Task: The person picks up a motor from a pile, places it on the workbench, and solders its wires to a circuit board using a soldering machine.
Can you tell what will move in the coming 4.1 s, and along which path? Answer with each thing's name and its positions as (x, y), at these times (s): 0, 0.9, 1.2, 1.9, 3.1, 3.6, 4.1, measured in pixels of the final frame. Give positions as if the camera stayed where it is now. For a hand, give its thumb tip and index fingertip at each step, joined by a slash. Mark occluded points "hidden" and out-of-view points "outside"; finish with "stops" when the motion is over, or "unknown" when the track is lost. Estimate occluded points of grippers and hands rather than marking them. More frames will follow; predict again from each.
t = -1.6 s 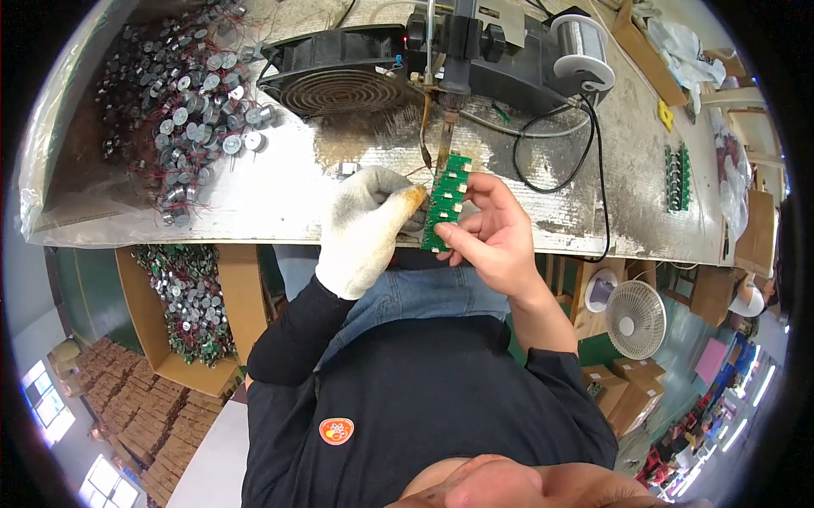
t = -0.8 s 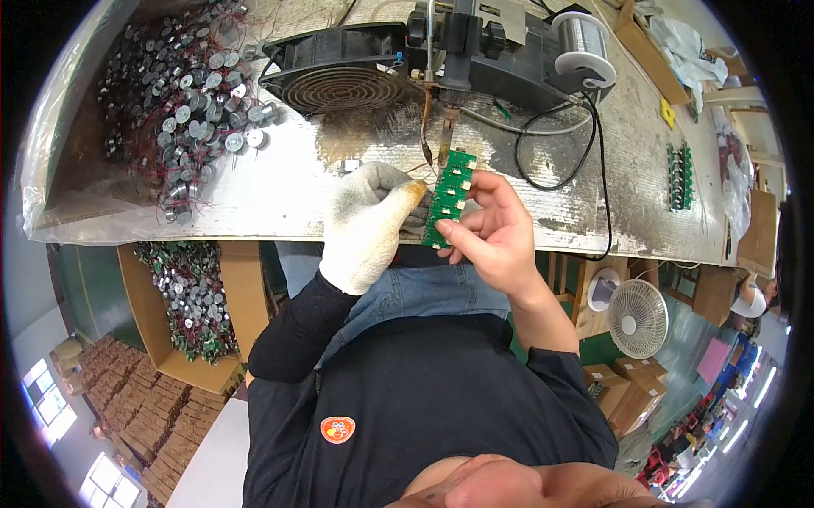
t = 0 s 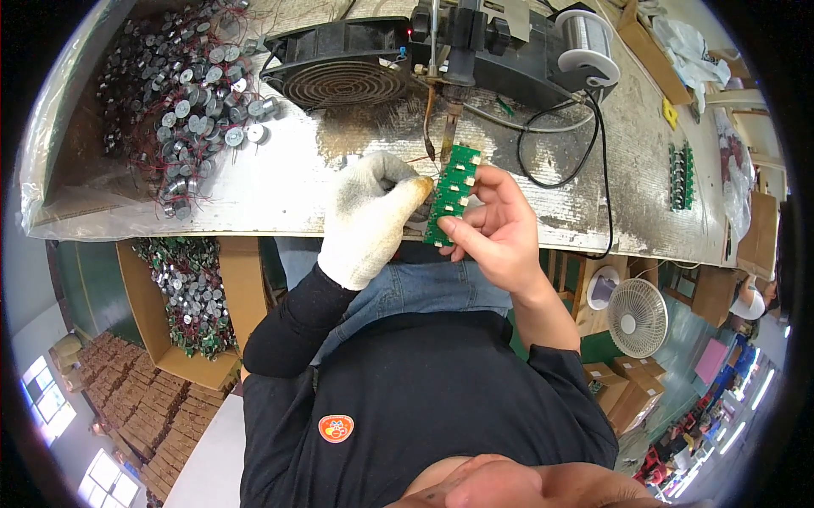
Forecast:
green circuit board strip: (454, 194) (460, 190) (466, 182) (466, 180) (463, 185) (454, 181) (452, 186)
small silver wired motor: (257, 132) (257, 132) (259, 140) (270, 192) hidden (323, 186) hidden
left hand: (421, 183)/(417, 187) (398, 186)/(395, 179) (283, 139)/(256, 130) (279, 185)/(263, 181) (309, 177)/(312, 163) (390, 193)/(393, 188) (419, 200)/(418, 198)

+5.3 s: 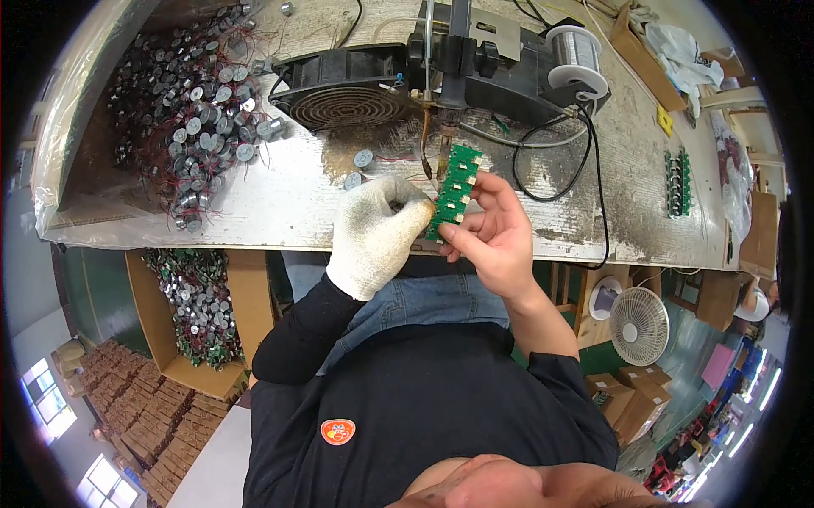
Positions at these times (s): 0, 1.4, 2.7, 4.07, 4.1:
green circuit board strip: (454, 192) (452, 197) (454, 192) (468, 176) (468, 176)
left hand: (426, 203)/(425, 207) (422, 200)/(420, 206) (426, 198)/(422, 198) (302, 134)/(287, 122) (302, 139)/(287, 131)
right hand: (448, 231)/(464, 177) (446, 233)/(463, 181) (447, 230)/(464, 177) (460, 207)/(480, 164) (461, 206)/(480, 163)

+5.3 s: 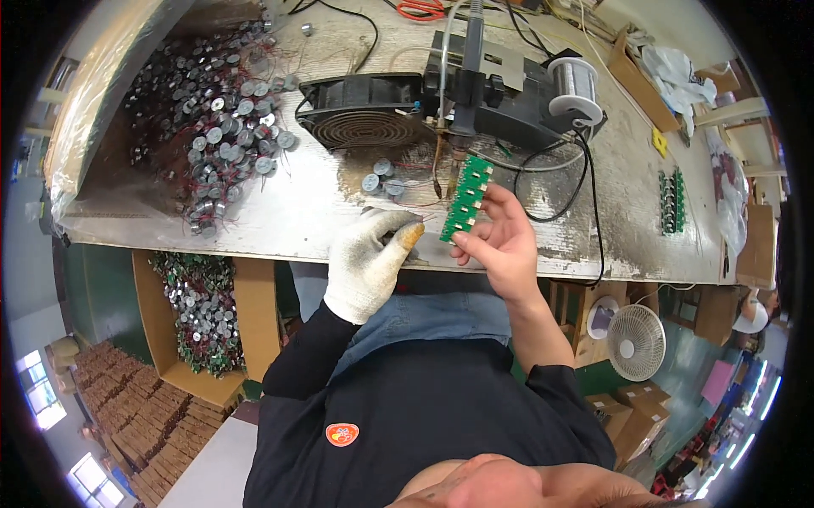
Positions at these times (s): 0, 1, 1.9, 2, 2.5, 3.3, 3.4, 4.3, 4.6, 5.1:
green circuit board strip: (467, 199) (469, 193) (468, 199) (468, 199) (467, 202) (478, 187) stops
left hand: (416, 230)/(418, 225) (429, 219)/(430, 223) (425, 213)/(430, 219) (425, 213)/(430, 220) (427, 214)/(430, 222) (290, 167)/(269, 164) (289, 170)/(270, 171) (353, 211)/(345, 196) (386, 221)/(391, 218) (433, 233)/(430, 229)
right hand: (462, 238)/(477, 187) (461, 232)/(481, 179) (459, 239)/(479, 186) (459, 238)/(479, 185) (458, 240)/(478, 190) (470, 222)/(490, 178) (470, 222)/(488, 179) (464, 231)/(486, 181) stops

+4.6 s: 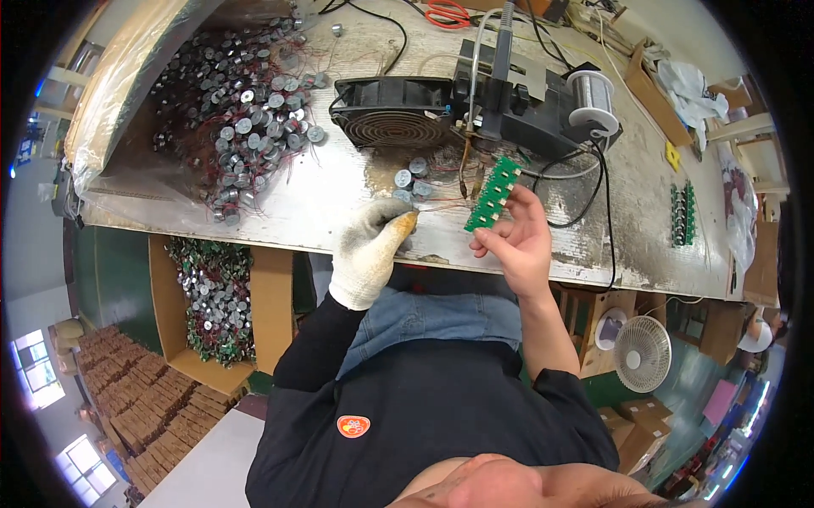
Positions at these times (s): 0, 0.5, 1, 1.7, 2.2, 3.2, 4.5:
green circuit board strip: (492, 196) (491, 192) (495, 187) (497, 184) (496, 187) (494, 184) (572, 242)
left hand: (408, 219)/(412, 216) (452, 232)/(449, 228) (453, 216)/(452, 222) (453, 214)/(451, 219) (453, 221)/(453, 222) (453, 220)/(453, 220) (582, 263)/(579, 237)
right hand: (483, 232)/(504, 185) (482, 233)/(501, 182) (484, 228)/(505, 179) (484, 225)/(509, 173) (484, 226)/(507, 178) (485, 226)/(504, 174) (609, 245)/(606, 228)

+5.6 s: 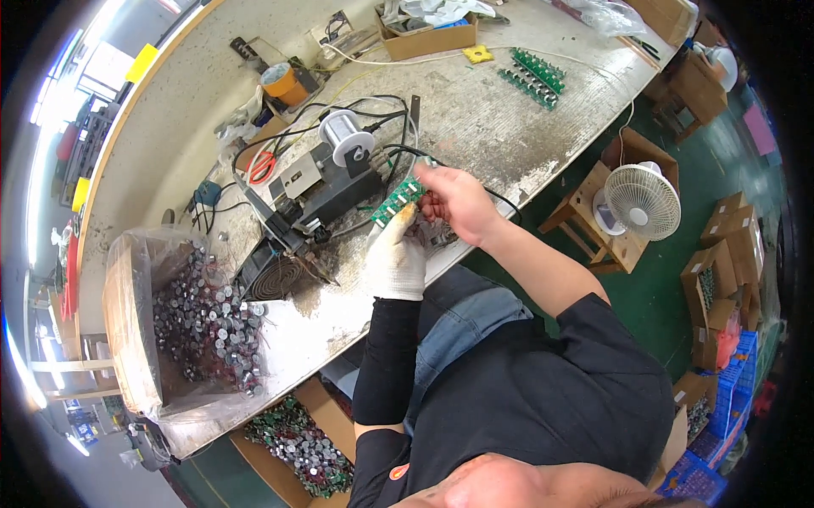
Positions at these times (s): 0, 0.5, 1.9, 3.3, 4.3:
green circuit board strip: (398, 202) (404, 193) (408, 186) (280, 485) hidden
green circuit board strip: (539, 69) (539, 69) (539, 69) (539, 69) (486, 114)
green circuit board strip: (527, 88) (527, 88) (527, 88) hidden (480, 124)
left hand: (402, 209)/(405, 193) (396, 209)/(398, 189) (396, 202)/(400, 190) (269, 495)/(279, 486) (267, 359)/(250, 359)
right hand: (419, 171)/(415, 186) (414, 176)/(408, 178) (410, 176)/(405, 183) (523, 69)/(531, 51) (500, 132)/(501, 104)

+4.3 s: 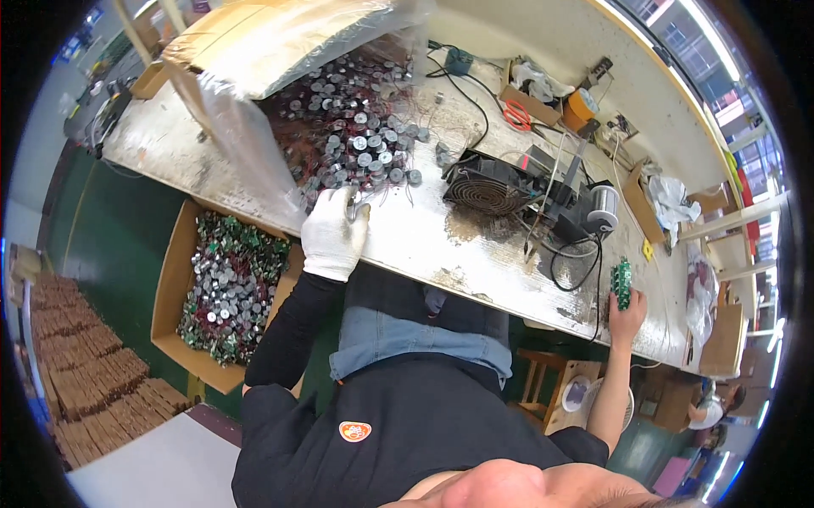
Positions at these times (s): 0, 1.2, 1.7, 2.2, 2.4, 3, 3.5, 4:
small silver wired motor: (355, 210) hidden hidden (399, 215) (393, 214) (417, 228) (440, 241) hidden
green circuit board strip: (623, 282) (619, 285) (607, 301) (548, 288) (548, 288) (544, 297) (533, 298) (513, 297)
green circuit board strip: (614, 281) (627, 273) (618, 284) (607, 297) stops
left hand: (365, 211)/(354, 191) (366, 189)/(367, 188) (402, 228)/(408, 214) (389, 216)/(358, 193) (412, 215)/(392, 200) (414, 217)/(400, 209) (477, 256)/(475, 254) (499, 272)/(496, 276)
right hand: (616, 296)/(632, 288) (608, 297)/(625, 287) (615, 302)/(626, 290) (542, 306)/(558, 286) (542, 301)/(555, 286) (542, 290)/(550, 275) (536, 291)/(541, 275) (514, 294)/(521, 273)

